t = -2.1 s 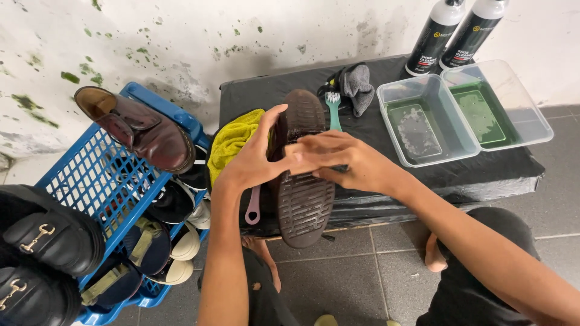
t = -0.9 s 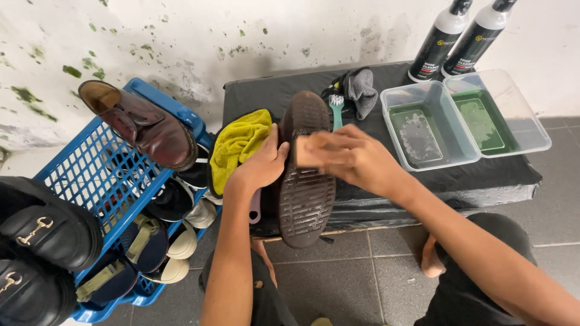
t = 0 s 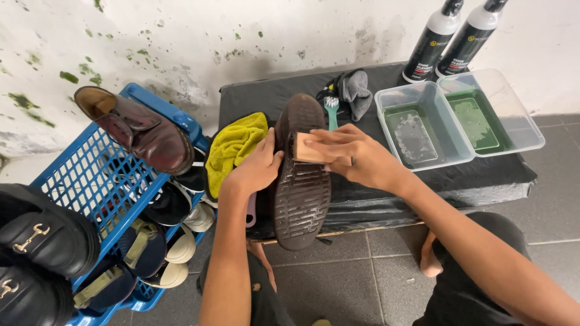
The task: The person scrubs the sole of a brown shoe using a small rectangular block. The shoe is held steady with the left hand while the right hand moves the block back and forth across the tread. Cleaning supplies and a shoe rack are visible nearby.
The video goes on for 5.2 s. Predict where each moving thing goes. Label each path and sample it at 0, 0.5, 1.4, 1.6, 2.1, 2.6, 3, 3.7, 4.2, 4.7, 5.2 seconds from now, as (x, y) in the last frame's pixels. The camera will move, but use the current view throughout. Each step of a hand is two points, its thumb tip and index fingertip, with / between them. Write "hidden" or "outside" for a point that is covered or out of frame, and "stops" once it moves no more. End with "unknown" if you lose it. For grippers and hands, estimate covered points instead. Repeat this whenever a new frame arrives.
small rectangular wooden brush: (312, 149) (308, 156) (308, 160) (310, 147) (301, 169) (307, 153) (302, 168) (306, 164) (308, 153) (306, 159) (306, 150)
right hand: (329, 167)/(305, 145) (324, 172)/(303, 158) (325, 180)/(304, 163) (324, 166)/(305, 152) (314, 190)/(301, 175) (318, 174)/(304, 158) (318, 187)/(299, 164) (325, 182)/(299, 163) (327, 173)/(303, 147) (324, 174)/(301, 159) (326, 167)/(302, 145)

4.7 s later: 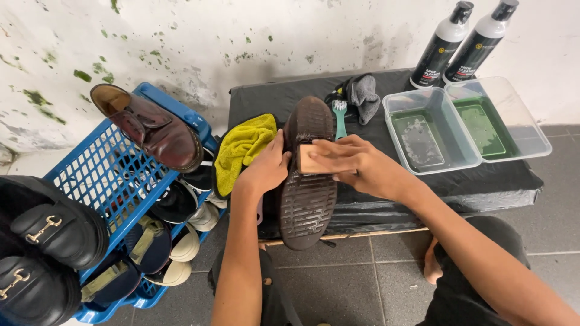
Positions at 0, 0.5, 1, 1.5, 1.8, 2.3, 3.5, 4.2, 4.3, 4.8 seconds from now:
small rectangular wooden brush: (316, 159) (317, 150) (319, 149) (325, 146) (322, 142) (337, 139) (332, 150) (317, 152) (316, 151) (321, 154)
left hand: (287, 150)/(281, 129) (285, 153)/(283, 123) (288, 166)/(289, 124) (294, 166)/(287, 122) (294, 167)/(285, 122) (291, 169)/(286, 120) (295, 171)/(289, 121) (294, 170)/(289, 121) (293, 171)/(288, 123) (291, 170)/(282, 116)
right hand: (333, 175)/(311, 159) (335, 168)/(313, 145) (336, 168)/(315, 156) (335, 162)/(323, 147) (331, 157)/(317, 144) (339, 157)/(331, 140) (325, 164)/(334, 159) (325, 166)/(317, 152) (324, 167)/(316, 154) (331, 171)/(324, 160)

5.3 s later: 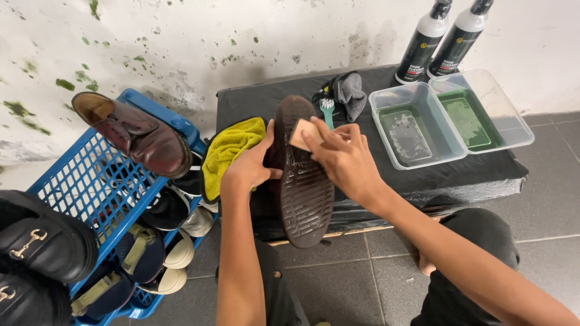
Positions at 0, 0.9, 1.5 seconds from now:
small rectangular wooden brush: (307, 138) (304, 155) (307, 153)
left hand: (281, 171)/(271, 120) (280, 175)/(270, 121) (272, 182)/(271, 121)
right hand: (313, 153)/(304, 136) (320, 172)/(304, 154) (328, 173)/(308, 151)

